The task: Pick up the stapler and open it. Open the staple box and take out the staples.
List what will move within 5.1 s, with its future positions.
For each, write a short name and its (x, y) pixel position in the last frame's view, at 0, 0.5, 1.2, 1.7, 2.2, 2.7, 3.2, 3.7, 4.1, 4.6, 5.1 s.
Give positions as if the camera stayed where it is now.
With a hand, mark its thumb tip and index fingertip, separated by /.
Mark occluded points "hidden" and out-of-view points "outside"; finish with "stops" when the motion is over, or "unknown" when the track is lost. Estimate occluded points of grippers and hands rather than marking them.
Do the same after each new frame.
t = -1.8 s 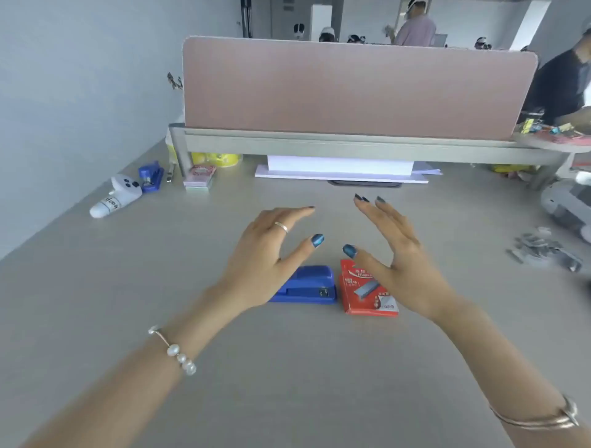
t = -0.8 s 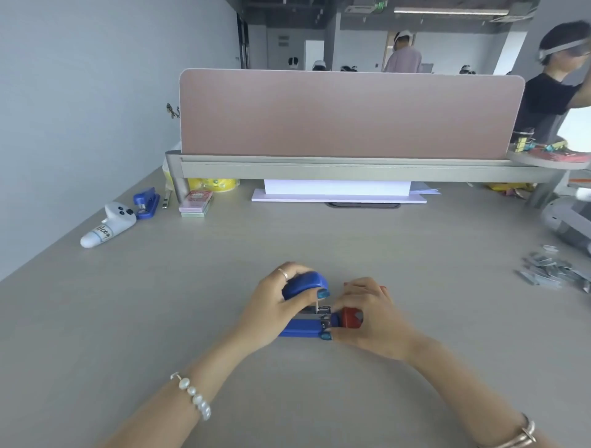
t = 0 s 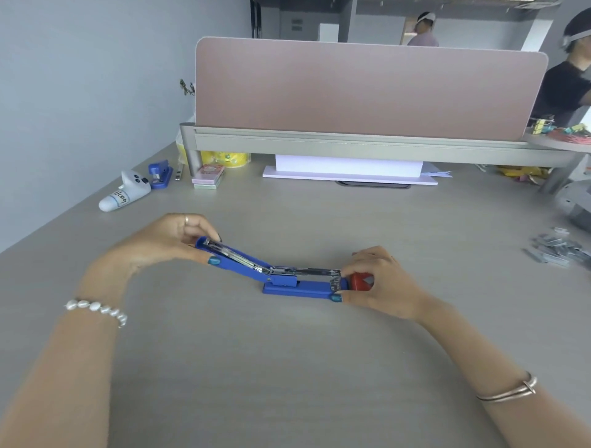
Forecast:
red staple box: (363, 281) (375, 270) (370, 235) (368, 237) (367, 236) (360, 234) (371, 235) (368, 238) (353, 236) (355, 243) (377, 255)
silver strip of staples: hidden hidden hidden hidden hidden hidden (377, 251) (382, 253) (383, 225) (376, 230) (394, 219)
left hand: (217, 268)/(218, 247) (248, 279)/(252, 249) (390, 267)/(372, 208) (370, 265)/(364, 212) (363, 262)/(359, 212) (357, 259)/(361, 215) (363, 263)/(376, 221) (363, 267)/(374, 221) (358, 260)/(349, 210) (370, 263)/(362, 220) (389, 279)/(372, 232)
right hand: (332, 296)/(335, 282) (353, 290)/(362, 254) (371, 233)/(365, 227) (382, 236)/(385, 206) (393, 240)/(370, 238) (368, 251)/(357, 246) (376, 243)/(368, 243) (379, 242)/(361, 240) (388, 231)/(388, 229) (378, 239)/(382, 232) (404, 218)/(407, 219)

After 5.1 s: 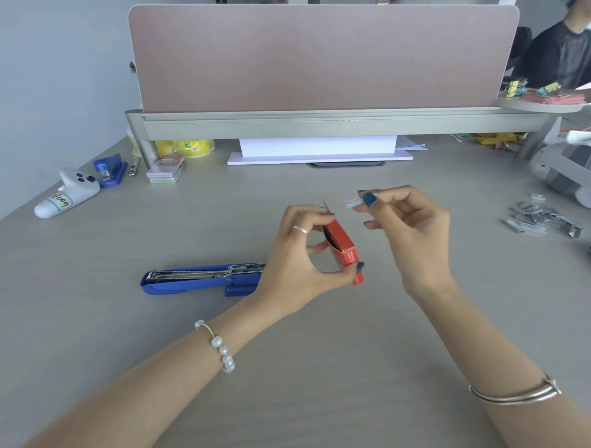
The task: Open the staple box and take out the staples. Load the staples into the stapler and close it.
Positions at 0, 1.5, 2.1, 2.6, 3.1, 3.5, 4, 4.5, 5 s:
large blue stapler: (231, 278) (231, 278) (248, 279) (250, 280) (236, 280) (234, 276) (247, 268) (271, 268) (273, 271)
red staple box: (341, 244) (355, 281) stops
silver strip of staples: (356, 202) (359, 199) (291, 260) (287, 262) (288, 261) (288, 261) (288, 261) hidden hidden
left hand: (358, 268)/(336, 218) (349, 267)/(345, 231) (244, 289)/(245, 260) (237, 286)/(240, 266) (207, 304)/(217, 266) (174, 273)/(177, 234) (256, 232)/(250, 194) (275, 260)/(292, 239) (275, 264)/(293, 246)
right hand: (368, 199)/(370, 201) (370, 202)/(369, 190) (310, 256)/(294, 253) (306, 263)/(293, 259) (304, 276)/(298, 249) (303, 287)/(298, 258) (303, 287)/(296, 250) stops

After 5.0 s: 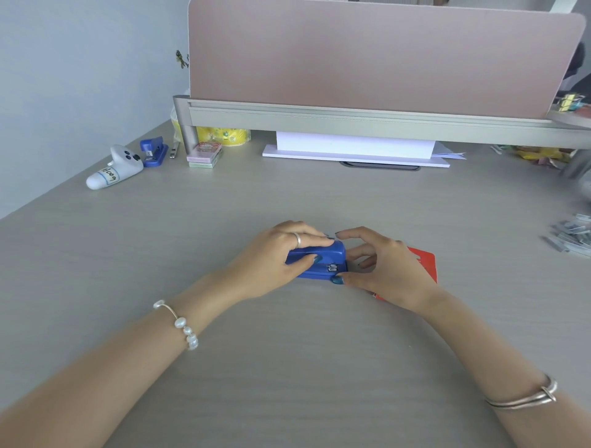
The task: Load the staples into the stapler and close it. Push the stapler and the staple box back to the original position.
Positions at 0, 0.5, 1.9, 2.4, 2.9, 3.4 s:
large blue stapler: (312, 260) (311, 258) (314, 207) (320, 177) (323, 167) (324, 166)
red staple box: (411, 271) (411, 271) (369, 210) (361, 179) (359, 169) (361, 167)
left hand: (312, 253)/(331, 238) (310, 251)/(330, 234) (304, 209)/(318, 193) (314, 181)/(325, 167) (315, 170)/(325, 156) (315, 175)/(323, 155)
right hand: (337, 279)/(335, 239) (340, 271)/(340, 227) (364, 243)/(353, 210) (359, 204)/(354, 181) (354, 191)/(352, 172) (353, 192)/(354, 167)

